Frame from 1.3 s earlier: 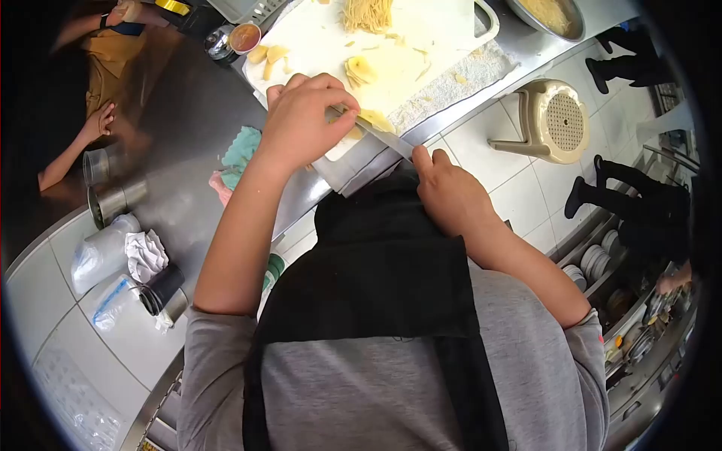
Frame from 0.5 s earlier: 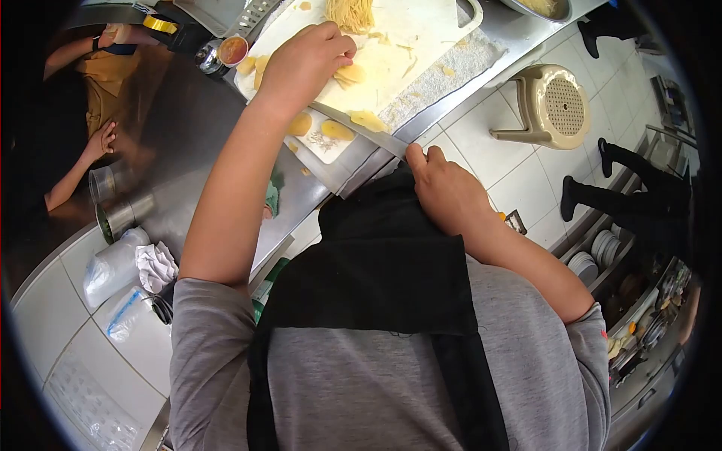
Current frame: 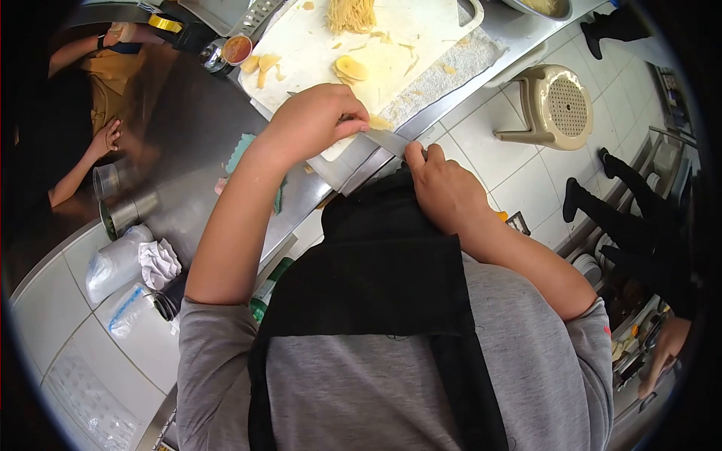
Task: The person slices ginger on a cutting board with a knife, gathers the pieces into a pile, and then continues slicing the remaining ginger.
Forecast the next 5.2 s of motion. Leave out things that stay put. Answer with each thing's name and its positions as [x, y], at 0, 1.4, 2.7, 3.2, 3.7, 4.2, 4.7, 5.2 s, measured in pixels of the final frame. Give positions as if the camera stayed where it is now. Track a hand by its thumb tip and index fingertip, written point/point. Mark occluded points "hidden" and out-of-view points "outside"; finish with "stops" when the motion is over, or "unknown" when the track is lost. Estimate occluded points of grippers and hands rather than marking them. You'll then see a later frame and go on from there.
large kitchen knife: [386, 140] [380, 136] [386, 142] [378, 135] [375, 128] [371, 130] [377, 118] [380, 122]
peeled ginger chunk: [339, 129] [339, 129] [339, 129] [339, 129] [337, 126] [335, 125] [333, 124] [330, 115]
thin ginger slice: [377, 121] [353, 69] [353, 69] hidden hidden hidden hidden hidden
left hand: [361, 129]/[359, 117] [334, 94]/[331, 94] [372, 117]/[368, 111] [349, 57]/[346, 49] [337, 132]/[335, 118] [337, 129]/[333, 120] [345, 125]/[334, 115] [336, 121]/[324, 109]
right hand: [422, 170]/[423, 157] [424, 173]/[422, 151] [423, 179]/[421, 157] [427, 177]/[424, 157] [425, 172]/[415, 147] [422, 176]/[411, 148] [428, 166]/[419, 141] [433, 170]/[423, 142]

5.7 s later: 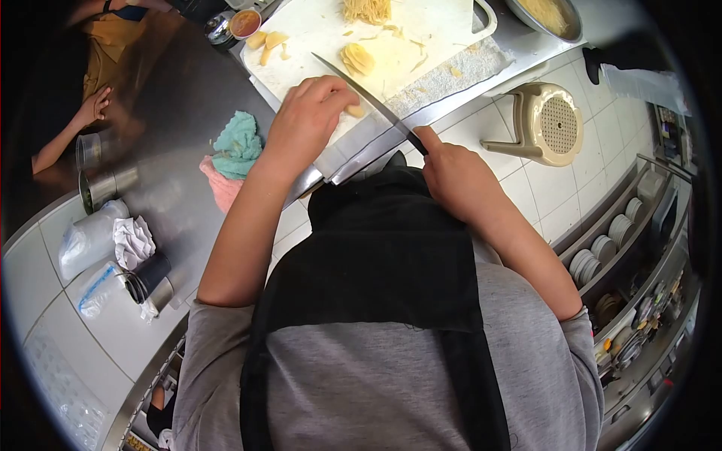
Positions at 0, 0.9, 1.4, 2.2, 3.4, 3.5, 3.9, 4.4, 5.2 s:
large kitchen knife: [386, 113] [394, 111] [379, 116] [366, 113] [374, 124] [377, 127] [366, 112] [382, 129] [364, 108]
peeled ginger chunk: [353, 109] [341, 111] [347, 97] [340, 92] hidden hidden hidden hidden hidden
left hand: [340, 110]/[350, 95] [351, 125]/[344, 101] [344, 103]/[337, 95] stops
right hand: [429, 162]/[423, 138] [429, 158]/[427, 137] [424, 169]/[416, 143] [415, 176]/[404, 140] [435, 200]/[421, 158] [435, 196]/[421, 157] [423, 179]/[409, 143] [445, 195]/[429, 163] [418, 164]/[404, 137]

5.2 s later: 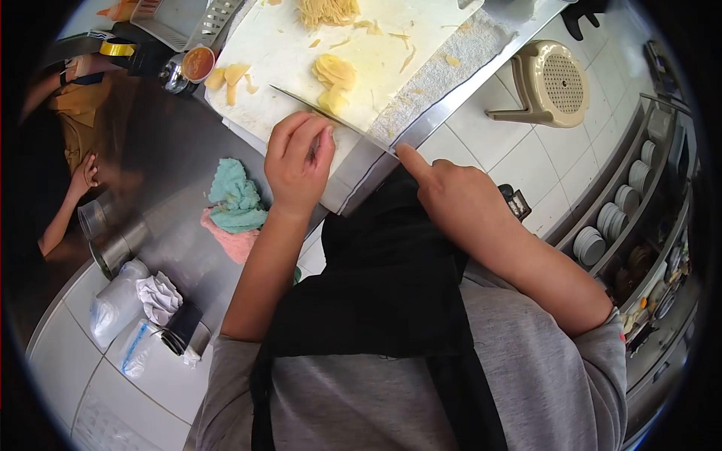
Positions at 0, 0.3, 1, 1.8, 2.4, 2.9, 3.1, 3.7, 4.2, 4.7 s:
large kitchen knife: [355, 130] [377, 150] [355, 131] [377, 147] [372, 143] [352, 128] [351, 129] [377, 136] [376, 143] [380, 149]
right hand: [430, 182]/[409, 154] [465, 224]/[441, 181] [435, 188]/[413, 159] [465, 213]/[443, 178] [463, 215]/[439, 179] [429, 189]/[406, 152] [435, 189]/[409, 152] [463, 209]/[443, 172] [462, 213]/[441, 174] [471, 218]/[445, 180]

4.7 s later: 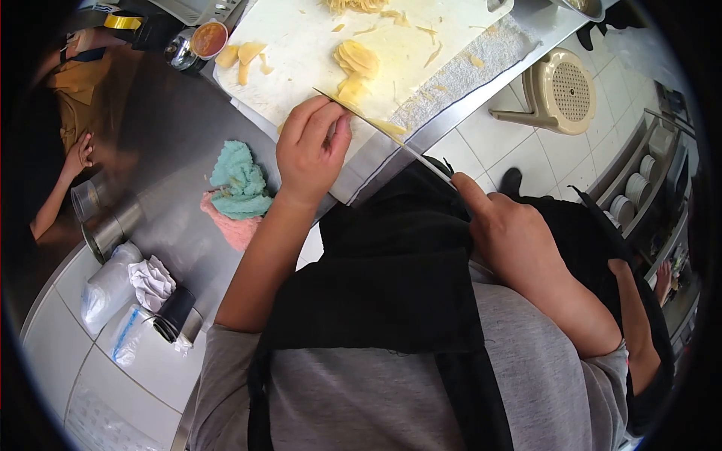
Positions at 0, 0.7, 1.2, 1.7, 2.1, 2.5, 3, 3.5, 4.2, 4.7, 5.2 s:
large kitchen knife: [398, 142] [373, 126] [402, 143] [369, 122] [368, 119] [393, 138] [369, 122] [372, 128] [413, 163] [423, 149] [494, 141]
peeled ginger chunk: hidden hidden hidden hidden hidden hidden [337, 104] [335, 119] [354, 149] [292, 87] [334, 55]
right hand: [483, 219]/[462, 179] [456, 192]/[435, 153] [482, 225]/[465, 182] [445, 189]/[428, 152] [441, 182]/[425, 146] [470, 212]/[454, 175] [441, 183]/[427, 154] [445, 192]/[426, 156] [470, 198]/[451, 158] [487, 205]/[475, 159] [531, 214]/[535, 173]

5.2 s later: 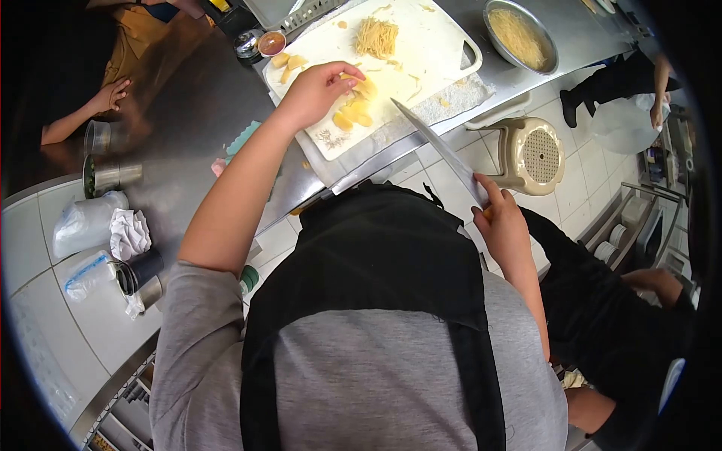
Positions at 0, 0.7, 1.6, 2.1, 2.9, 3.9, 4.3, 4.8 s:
large kitchen knife: [447, 153] [471, 148] [438, 154] [429, 151] [443, 152] [435, 160] [432, 164] [426, 162]
peeled ginger chunk: [352, 78] [410, 82] stops
left hand: [353, 81]/[358, 82] [379, 60]/[384, 53] [353, 106]/[343, 102] [355, 110]/[351, 98] [368, 76]/[369, 71] [350, 122]/[351, 115] stops
right hand: [475, 213]/[477, 177] [492, 207]/[498, 174] [469, 205]/[469, 170] [467, 201]/[465, 164] [474, 208]/[477, 173] [473, 211]/[470, 172] [477, 209]/[468, 171] [473, 204]/[460, 166]

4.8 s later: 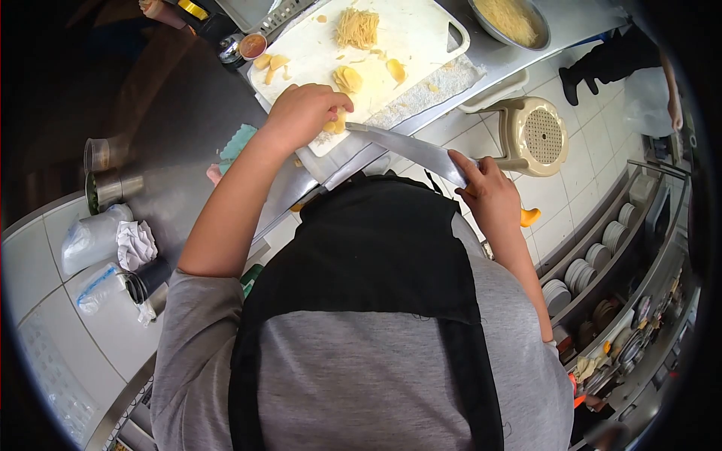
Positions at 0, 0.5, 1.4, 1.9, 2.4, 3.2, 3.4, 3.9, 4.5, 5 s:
large kitchen knife: [417, 151] [432, 145] [422, 121] [433, 128] [425, 124] [426, 125] [431, 125] [429, 124] [407, 121] [423, 122]
left hand: [335, 115]/[338, 112] [343, 79]/[342, 75] [343, 103]/[331, 94] [343, 80]/[345, 76] [349, 66]/[348, 64] [340, 74]/[332, 63] [322, 75]/[319, 66] [313, 117]/[317, 112] [352, 86]/[341, 83] [328, 84]/[355, 73]
right hand: [470, 191]/[453, 153] [477, 194]/[471, 153] [456, 174]/[457, 133] [462, 181]/[467, 140] [456, 179]/[461, 138] [456, 179]/[459, 137] [460, 181]/[465, 140] [458, 184]/[463, 142] [437, 176]/[436, 145] [452, 184]/[453, 155]

